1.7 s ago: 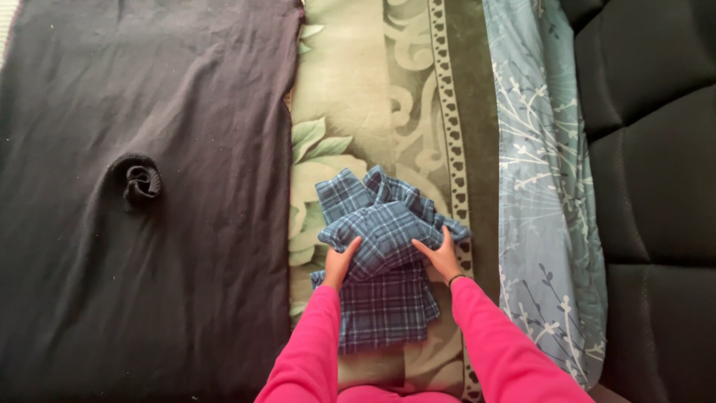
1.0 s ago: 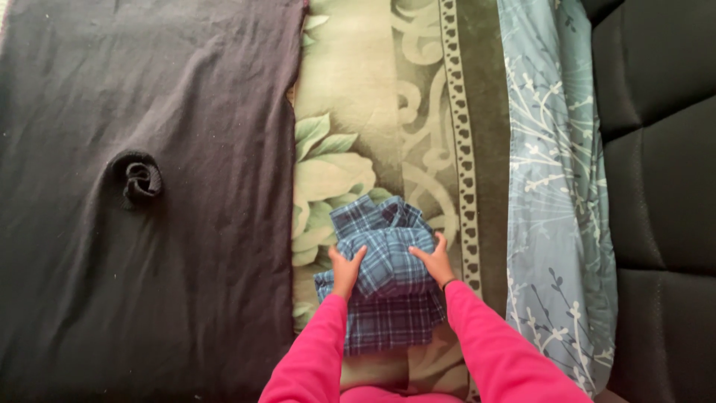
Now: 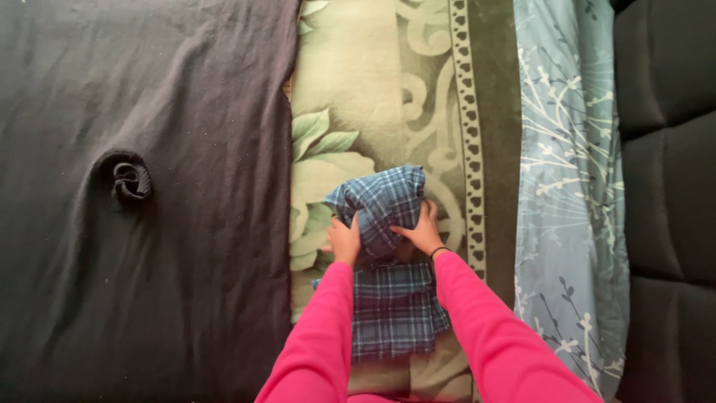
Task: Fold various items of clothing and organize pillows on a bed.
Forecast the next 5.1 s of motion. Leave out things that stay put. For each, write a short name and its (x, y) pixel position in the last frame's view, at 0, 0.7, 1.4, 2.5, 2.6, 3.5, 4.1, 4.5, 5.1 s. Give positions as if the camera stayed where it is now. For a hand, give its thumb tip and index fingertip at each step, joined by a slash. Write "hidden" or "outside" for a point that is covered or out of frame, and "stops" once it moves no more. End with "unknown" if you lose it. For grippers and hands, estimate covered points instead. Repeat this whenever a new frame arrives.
blue plaid pajama top: (380, 207) (386, 253) (384, 310) (469, 323) (523, 327) (632, 356) (682, 381) outside outside
left hand: (360, 213)/(337, 215) (374, 273)/(341, 247) (371, 316)/(343, 284) (426, 306)/(405, 261) (468, 303)/(450, 249) (564, 313)/(593, 281) (564, 377)/(608, 329) (593, 380)/(632, 322) outside
right hand: (392, 228)/(424, 194) (412, 273)/(421, 245) (403, 314)/(446, 280) (473, 321)/(471, 301) (510, 327)/(510, 304) (553, 354)/(545, 344) (558, 372)/(599, 359) (581, 373)/(631, 352) outside

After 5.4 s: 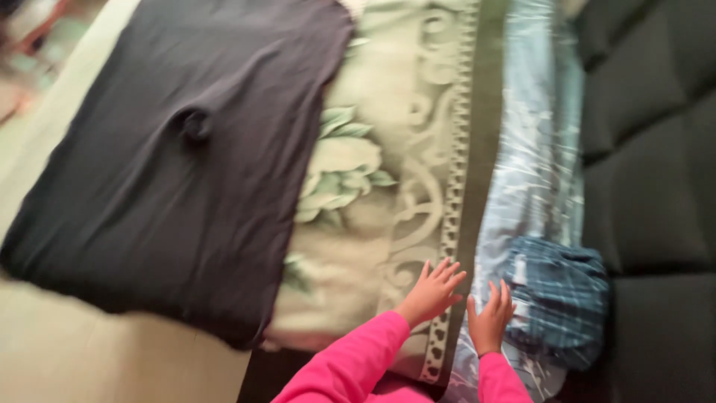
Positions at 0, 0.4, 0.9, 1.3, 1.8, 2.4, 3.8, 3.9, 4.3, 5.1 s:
grey-blue pillow with branch print: hidden hidden (28, 328) (28, 328) (28, 328) (28, 328) (109, 344) (104, 344) (71, 357) outside
left hand: (462, 304)/(466, 277) (410, 247)/(415, 227) (241, 194)/(243, 192) (170, 224)/(172, 223) (122, 256)/(126, 256) (99, 289)/(107, 286) (106, 333)/(108, 332) (103, 334)/(104, 334) (101, 332)/(101, 332) (14, 397)/outside
right hand: (472, 301)/(496, 285) (429, 247)/(440, 235) (267, 196)/(266, 192) (211, 207)/(207, 209) (137, 212)/(140, 216) (92, 246)/(98, 249) (121, 314)/(108, 322) (115, 321)/(95, 332) (88, 329)/(87, 332) outside

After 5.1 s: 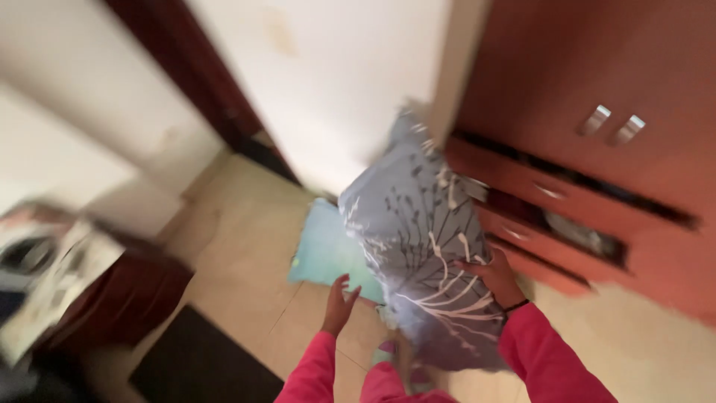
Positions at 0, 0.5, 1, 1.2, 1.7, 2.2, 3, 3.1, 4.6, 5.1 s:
grey-blue pillow with branch print: (425, 246) (271, 139) (109, 219) (31, 269) outside outside outside outside outside outside
left hand: (358, 293)/(346, 278) (254, 264)/(245, 263) (166, 312)/(177, 315) (101, 370)/(110, 378) outside outside outside outside outside outside
right hand: (456, 264)/(463, 240) (305, 110)/(301, 108) (135, 170)/(131, 170) (69, 211)/(71, 217) outside outside outside outside outside outside

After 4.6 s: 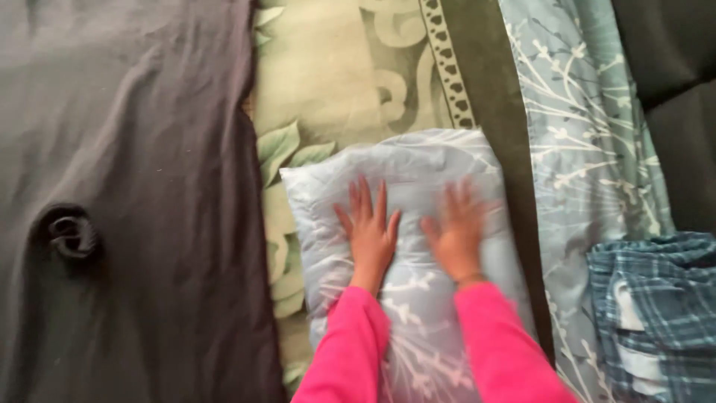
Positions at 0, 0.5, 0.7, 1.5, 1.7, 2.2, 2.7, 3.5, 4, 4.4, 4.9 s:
grey-blue pillow with branch print: (408, 263) (410, 269) (407, 254) (419, 320) (459, 363) (513, 369) (569, 361) (535, 256) stops
left hand: (395, 212)/(378, 185) (382, 273)/(357, 242) (380, 298)/(366, 271) (364, 349)/(358, 324) (379, 394)/(374, 357) (441, 393)/(417, 351) outside/(484, 361) outside outside outside outside
right hand: (425, 220)/(447, 189) (446, 269)/(470, 231) (439, 282)/(447, 250) (499, 352)/(509, 323) outside/(575, 380) outside/(657, 392) outside/(615, 374) outside outside outside outside

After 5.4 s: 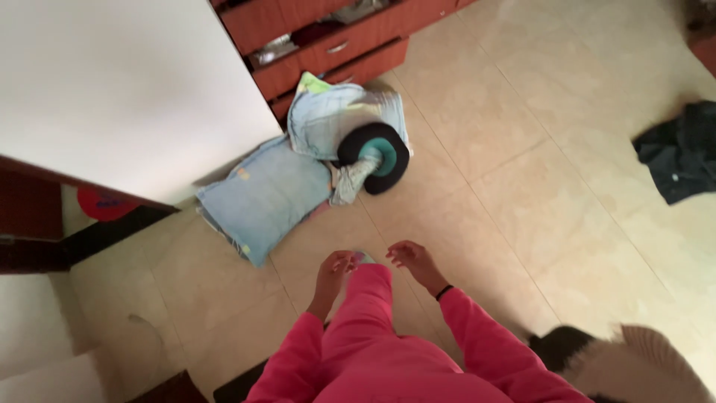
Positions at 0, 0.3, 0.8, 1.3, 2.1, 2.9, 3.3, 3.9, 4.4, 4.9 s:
light blue pillow with padded border: (265, 196) (265, 196) (265, 196) (265, 196) (311, 177) (324, 155) (284, 189) (156, 353) outside outside
left hand: (348, 258)/(353, 255) (349, 232)/(353, 230) (341, 221)/(340, 222) (337, 221)/(328, 222) (288, 214)/(281, 221) (293, 236)/(306, 233) (269, 286)/(280, 276) outside outside outside
right hand: (395, 249)/(390, 249) (388, 222)/(385, 224) (390, 179)/(388, 182) (376, 179)/(377, 181) (359, 172)/(367, 172) (368, 117)/(365, 124) (295, 126)/(298, 134) (139, 274)/(147, 278) outside outside

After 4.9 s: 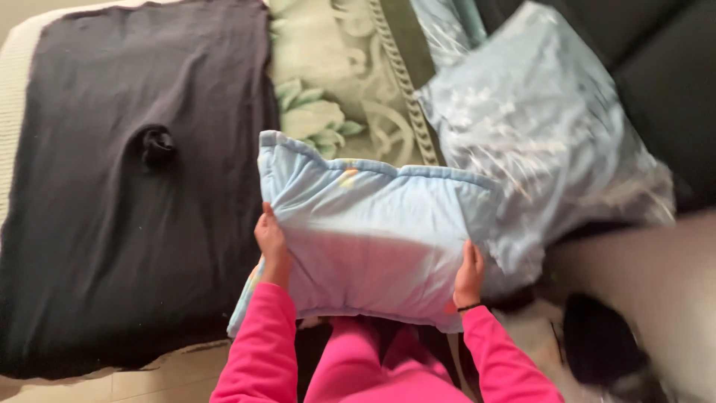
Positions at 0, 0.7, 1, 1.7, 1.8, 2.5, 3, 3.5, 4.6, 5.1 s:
light blue pillow with padded border: (369, 241) (384, 200) (376, 214) (317, 254) stops
dark navy beanie: (599, 339) (599, 339) (599, 339) (599, 339) (599, 339) outside outside (518, 354) (462, 115) (440, 117)
left hand: (265, 207)/(281, 219) (368, 192)/(357, 171) (372, 200)/(359, 177) (478, 291)/(479, 287) (494, 320)/(495, 315) outside/(524, 398) (488, 402)/(496, 389) (481, 344)/(490, 322) (461, 85)/(454, 82) (402, 103)/(395, 101)
right hand: (469, 241)/(460, 241) (403, 203)/(416, 179) (406, 211)/(413, 191) (495, 293)/(496, 286) (510, 326)/(513, 319) outside outside (524, 385)/(524, 374) (462, 96)/(466, 91) (487, 118)/(478, 109)

